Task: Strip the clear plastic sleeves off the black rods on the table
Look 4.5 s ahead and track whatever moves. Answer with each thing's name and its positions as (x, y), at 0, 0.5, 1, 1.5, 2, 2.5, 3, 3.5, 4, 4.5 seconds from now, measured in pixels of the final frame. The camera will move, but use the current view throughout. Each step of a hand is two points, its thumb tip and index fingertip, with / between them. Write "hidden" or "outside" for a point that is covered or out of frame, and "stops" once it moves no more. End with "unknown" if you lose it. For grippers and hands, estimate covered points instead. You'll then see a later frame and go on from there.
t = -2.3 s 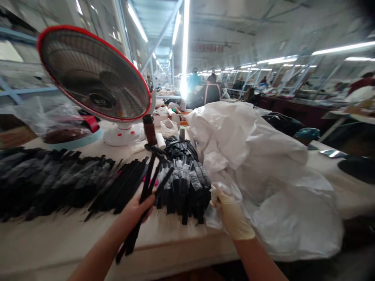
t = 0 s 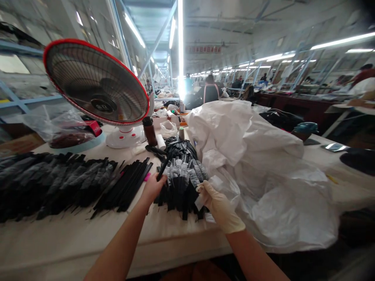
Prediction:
bunch of black rods: (161, 172) (179, 192) (177, 204) (173, 205) (173, 197) (173, 204) (164, 176) (171, 195) (178, 207) (177, 210)
bunch of clear plastic sleeves: (202, 197) (205, 187) (208, 183) (206, 179) (202, 183) (197, 194) (195, 193) (210, 185) (213, 184) (212, 187)
left hand: (169, 177)/(167, 181) (179, 198)/(181, 201) (174, 218)/(175, 216) (169, 217)/(170, 218) (175, 205)/(176, 204) (178, 209)/(175, 218) (170, 173)/(171, 178) (168, 200)/(170, 202) (165, 220)/(169, 209) (161, 223)/(165, 212)
right hand: (204, 181)/(202, 185) (194, 190)/(196, 201) (201, 177)/(202, 188) (197, 180)/(199, 191) (182, 200)/(179, 193) (193, 190)/(187, 196) (204, 179)/(195, 179) (205, 179)/(208, 188) (209, 180)/(210, 189) (207, 183)/(210, 194)

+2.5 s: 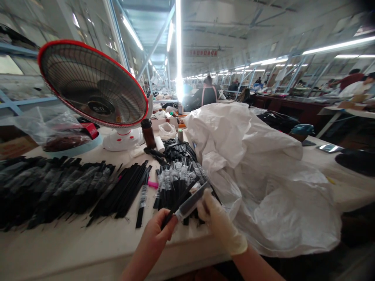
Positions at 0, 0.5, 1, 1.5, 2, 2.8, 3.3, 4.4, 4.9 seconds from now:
bunch of black rods: (175, 209) (164, 179) (172, 200) (180, 212) (179, 215) (177, 217) (174, 223) (190, 211) (190, 193)
bunch of clear plastic sleeves: (199, 198) (197, 197) (213, 189) (215, 188) (215, 191) (213, 190) (212, 195) (197, 200) (189, 199)
left hand: (180, 214)/(177, 224) (171, 176)/(171, 181) (169, 205)/(171, 207) (166, 226)/(170, 214) (162, 230)/(166, 217) (161, 231)/(164, 218) (158, 236)/(163, 224) (181, 224)/(181, 237) (186, 201)/(190, 210)
right hand: (195, 194)/(188, 200) (206, 182)/(196, 183) (207, 183)/(210, 192) (211, 183)/(212, 192) (209, 186)/(212, 198) (207, 188)/(208, 199) (204, 193)/(208, 205) (202, 190)/(183, 195) unknown

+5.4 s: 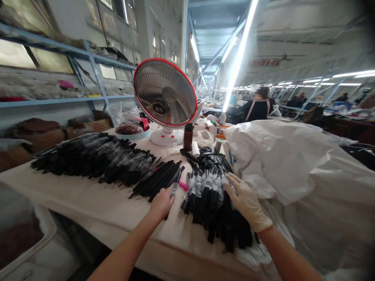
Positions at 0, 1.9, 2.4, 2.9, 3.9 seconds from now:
bunch of clear plastic sleeves: hidden hidden hidden (292, 251) (284, 236)
right hand: (224, 185)/(225, 176) (325, 240)/(316, 232) (286, 213)/(288, 216) (287, 229)/(285, 232) (281, 220)/(273, 213)

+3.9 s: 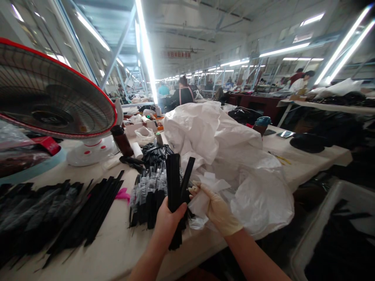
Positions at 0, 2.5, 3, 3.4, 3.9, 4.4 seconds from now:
thick bunch of black rods: (175, 199) (138, 225) (126, 217) (117, 212) (151, 206) (150, 212)
bunch of clear plastic sleeves: (204, 195) hidden (175, 219) (172, 211) (177, 205) (179, 204)
left hand: (188, 203)/(183, 200) (149, 229)/(148, 228) unknown

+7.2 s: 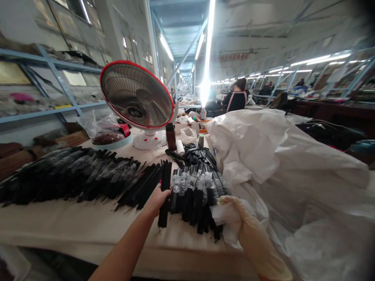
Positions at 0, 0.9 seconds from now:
thick bunch of black rods: (165, 194) (186, 219)
left hand: (174, 190)/(173, 188) (191, 216)/(193, 224)

